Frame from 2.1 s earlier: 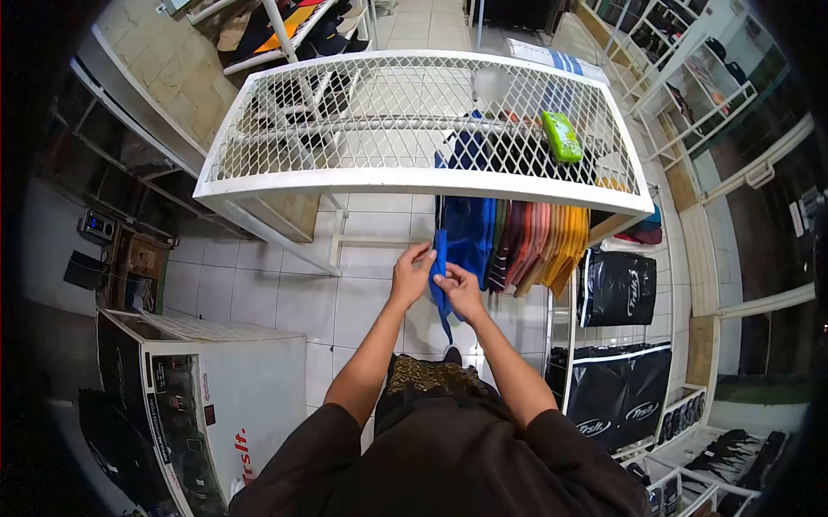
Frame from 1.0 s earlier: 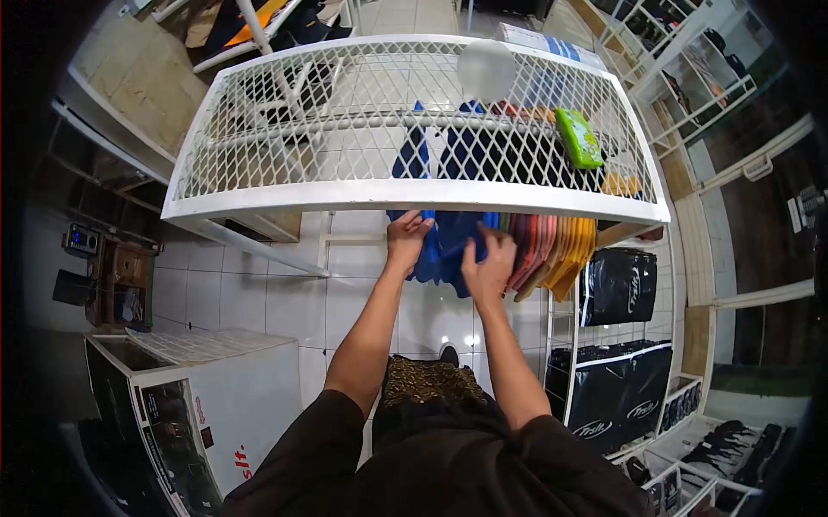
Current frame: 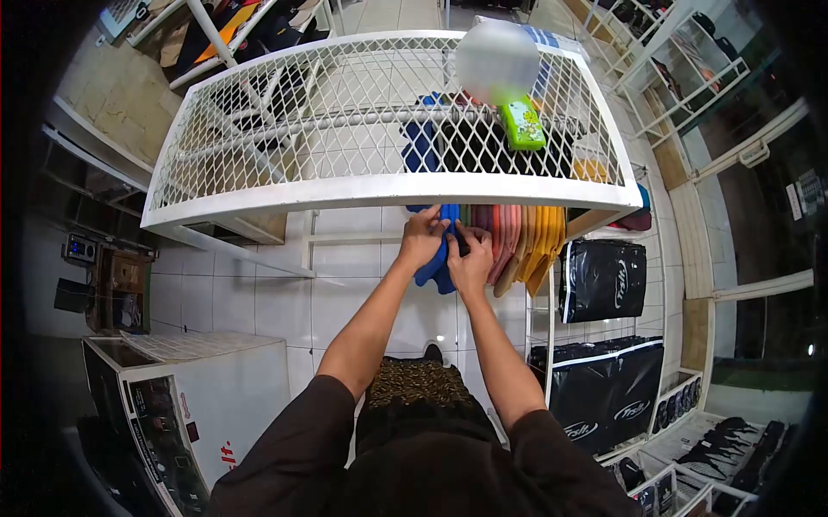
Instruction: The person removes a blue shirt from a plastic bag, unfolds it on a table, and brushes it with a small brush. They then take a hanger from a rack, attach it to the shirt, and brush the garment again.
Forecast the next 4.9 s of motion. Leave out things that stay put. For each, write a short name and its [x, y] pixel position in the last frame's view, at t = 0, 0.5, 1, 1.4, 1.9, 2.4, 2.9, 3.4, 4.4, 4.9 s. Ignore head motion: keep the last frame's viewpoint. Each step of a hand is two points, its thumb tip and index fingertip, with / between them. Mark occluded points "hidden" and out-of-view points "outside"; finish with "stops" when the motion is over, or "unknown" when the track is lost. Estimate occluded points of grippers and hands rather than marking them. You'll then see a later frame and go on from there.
blue T-shirt on a hanger: [427, 215] [422, 213] [422, 215] [403, 251] stops
black Trslt plastic bag: [604, 279] [604, 279] [604, 279] [604, 279] [604, 279] [611, 279] [607, 281] [606, 280] [372, 145] [188, 140]
left hand: [445, 223]/[443, 205] [437, 232]/[434, 204] [421, 259]/[424, 240] [407, 330]/[408, 313] [505, 338]/[510, 325] [590, 276]/[589, 269] [597, 260]/[590, 247] [632, 266]/[633, 269] [178, 198]/[194, 164] [142, 192]/[152, 185]
right hand: [451, 237]/[459, 222] [444, 245]/[448, 230] [439, 265]/[445, 246] [461, 344]/[465, 333] [569, 339]/[573, 332] [589, 312]/[591, 314] [596, 311]/[594, 320] [612, 304]/[600, 305] [509, 97]/[488, 96] [202, 60]/[212, 46]

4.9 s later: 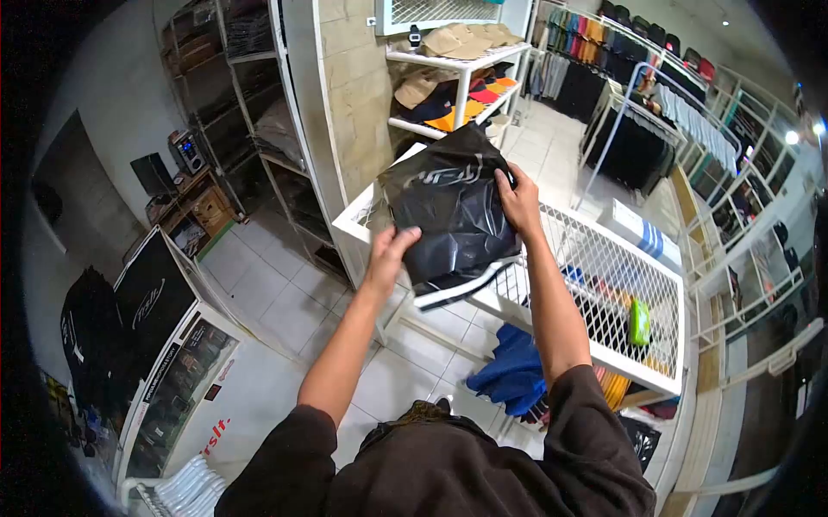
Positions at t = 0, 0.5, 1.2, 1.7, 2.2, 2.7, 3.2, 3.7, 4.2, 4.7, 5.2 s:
black Trslt plastic bag: [450, 213] [464, 231] [467, 222] [474, 225] [472, 224] [469, 225] [467, 218] [440, 214] [406, 196] [412, 192] [438, 213]
blue T-shirt with white logo: hidden hidden hidden [531, 271] [533, 265] [567, 268] [574, 264] [553, 250] [534, 231] stops
left hand: [417, 228]/[423, 228] [468, 268]/[465, 280] [391, 221]/[378, 215] [400, 205]/[397, 208] [392, 205]/[386, 204] [384, 197]/[380, 198] [384, 195]/[381, 183] [353, 184]/[352, 180] [327, 173]/[324, 166] [372, 241]/[379, 235] [376, 241]/[361, 220]
right hand: [500, 171]/[503, 161] [509, 258]/[525, 246] [548, 268]/[547, 261] [525, 268]/[539, 264] [525, 263]/[532, 261] [615, 284]/[628, 287] [518, 266]/[529, 270] [533, 269]/[545, 274] [461, 262]/[464, 258] [492, 171]/[515, 170] [468, 247]/[491, 241]

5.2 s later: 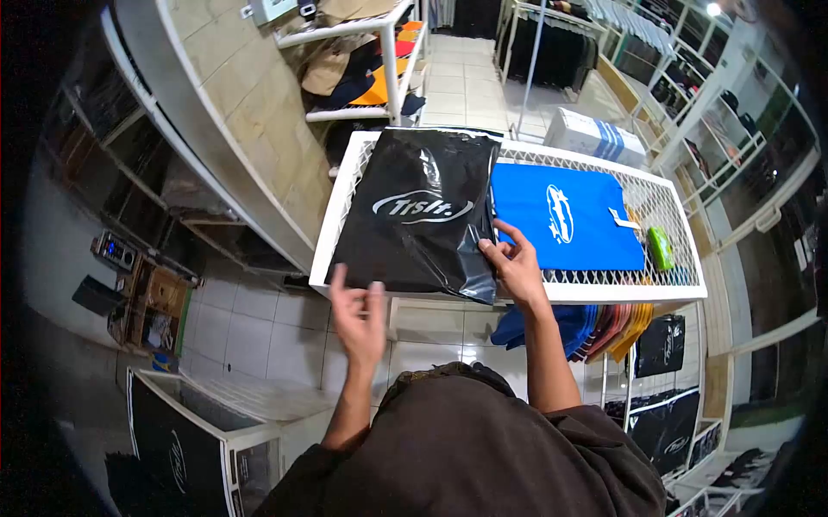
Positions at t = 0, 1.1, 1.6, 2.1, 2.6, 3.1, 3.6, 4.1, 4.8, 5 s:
black Trslt plastic bag: [420, 211] [456, 231] [458, 227] [474, 218] [495, 221] [498, 232] [505, 241] [501, 236] [478, 233] [466, 233]
left hand: [377, 288]/[344, 266] [427, 283]/[415, 258] [430, 285]/[419, 261] [425, 121]/[417, 97] [395, 115]/[399, 112] [459, 155]/[441, 138] [472, 165]/[466, 158] [523, 177]/[497, 147] [412, 267]/[397, 281] [425, 289]/[405, 300]
right hand: [482, 245]/[498, 222] [529, 198]/[534, 201] [507, 184]/[508, 182] [498, 152]/[489, 148] [518, 143]/[512, 142] [539, 180]/[545, 184] [545, 195]/[546, 198] [544, 188]/[545, 198] [524, 174]/[522, 180] [515, 171]/[515, 178]

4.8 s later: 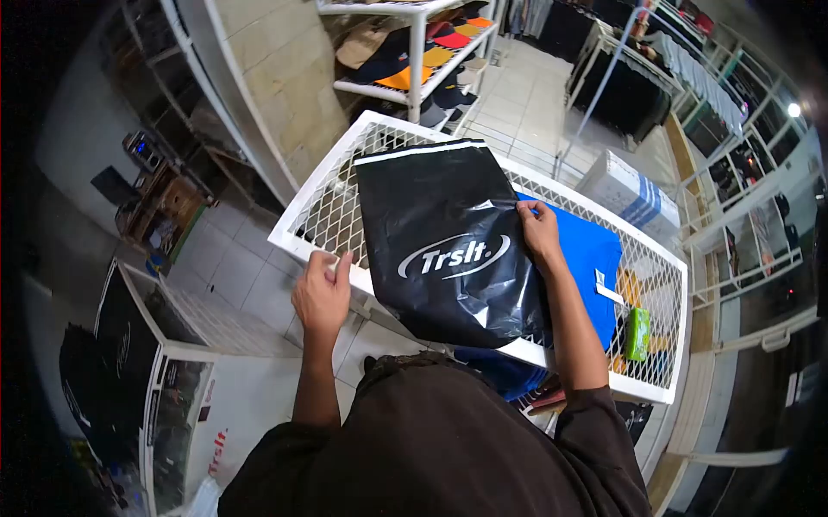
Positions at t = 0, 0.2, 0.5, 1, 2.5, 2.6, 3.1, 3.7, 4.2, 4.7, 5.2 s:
black Trslt plastic bag: [449, 246] [434, 242] [416, 245] [395, 253] [132, 332] [137, 335] [134, 341] [126, 350] [123, 353] [121, 342] [121, 342]
left hand: [351, 257]/[336, 264] [361, 281]/[343, 284] [363, 299]/[342, 291] [320, 244]/[330, 249] [122, 399]/[117, 401] [128, 402]/[121, 403] [129, 408]/[128, 411] [134, 412]/[132, 415] [139, 419]/[135, 419] [144, 422]/[135, 420] [252, 356]/[250, 347]
right hand: [517, 202]/[516, 208] [505, 195]/[505, 203] [481, 195]/[484, 202] [442, 200]/[447, 206] [121, 274]/[130, 271] [124, 279]/[133, 272] [126, 296]/[130, 276] [145, 344]/[145, 312] [145, 344]/[143, 322] [168, 338]/[162, 315] [329, 336]/[331, 315]

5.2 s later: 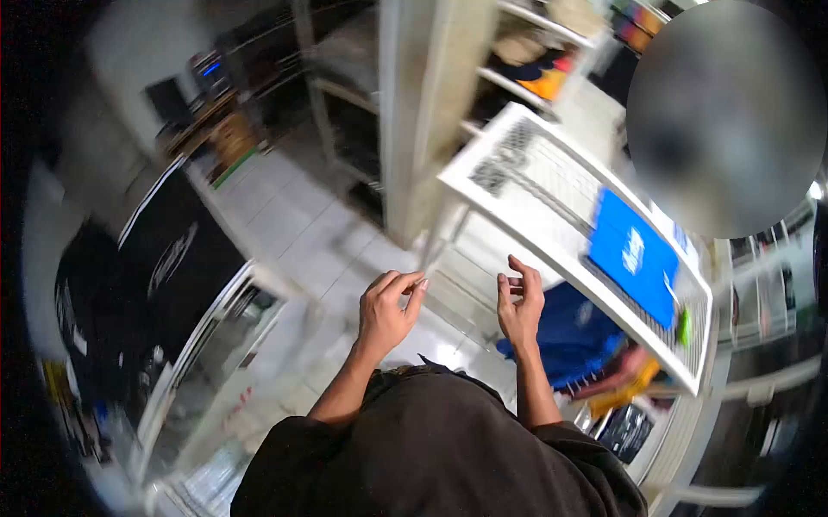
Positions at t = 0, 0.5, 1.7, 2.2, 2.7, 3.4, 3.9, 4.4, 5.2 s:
blue T-shirt with white logo: [633, 253] [662, 268] [632, 286] [664, 262] [649, 243] [668, 246] [657, 253] [669, 252] [653, 241]
left hand: [422, 285]/[421, 276] [594, 256]/[600, 249] [612, 256]/[603, 251] [658, 208]/[655, 202] [619, 238]/[601, 213] [621, 239]/[622, 201] [594, 265]/[587, 252] [622, 250]/[617, 249] [644, 187]/[625, 202]
right hand: [503, 278]/[511, 258] [624, 320]/[631, 310] [653, 286]/[649, 289] [698, 253]/[690, 248] [670, 267]/[661, 268] [676, 282]/[675, 282] [640, 301]/[647, 298] [675, 285]/[675, 282] [690, 240]/[684, 244]

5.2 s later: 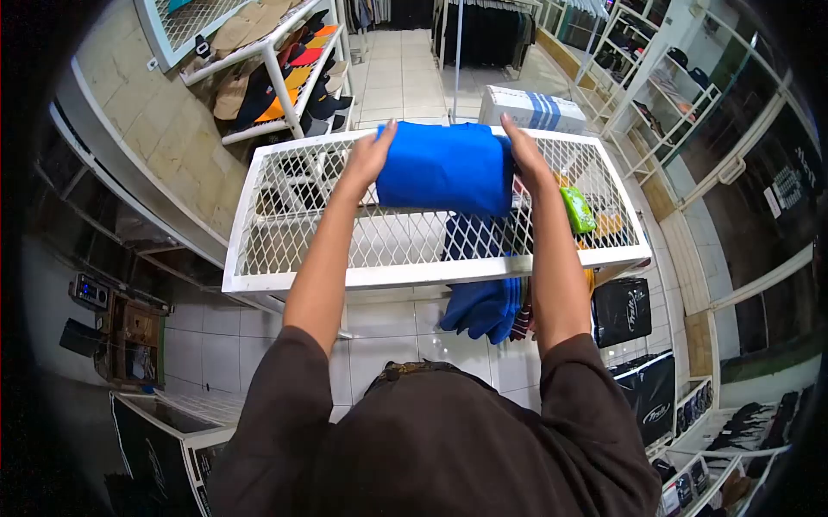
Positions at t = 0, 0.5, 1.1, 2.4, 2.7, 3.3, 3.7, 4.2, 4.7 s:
blue T-shirt with white logo: [444, 169] [445, 150] [451, 235] [451, 244] [419, 225] [429, 219] [431, 214] [420, 172] [423, 194]
left hand: [391, 126]/[392, 154] [392, 126]/[377, 134] [393, 264]/[391, 267] [473, 135]/[465, 139] [398, 135]/[409, 136] [403, 135]/[412, 135] [386, 152]/[381, 149] [317, 84]/[313, 83] [364, 282]/[355, 293]
right hand: [499, 124]/[506, 129] [512, 123]/[515, 131] [522, 258]/[514, 257] [499, 288]/[509, 281] [462, 238]/[458, 238] [436, 131]/[439, 135] [446, 126]/[448, 131] [506, 71]/[516, 74] [486, 219]/[491, 227]

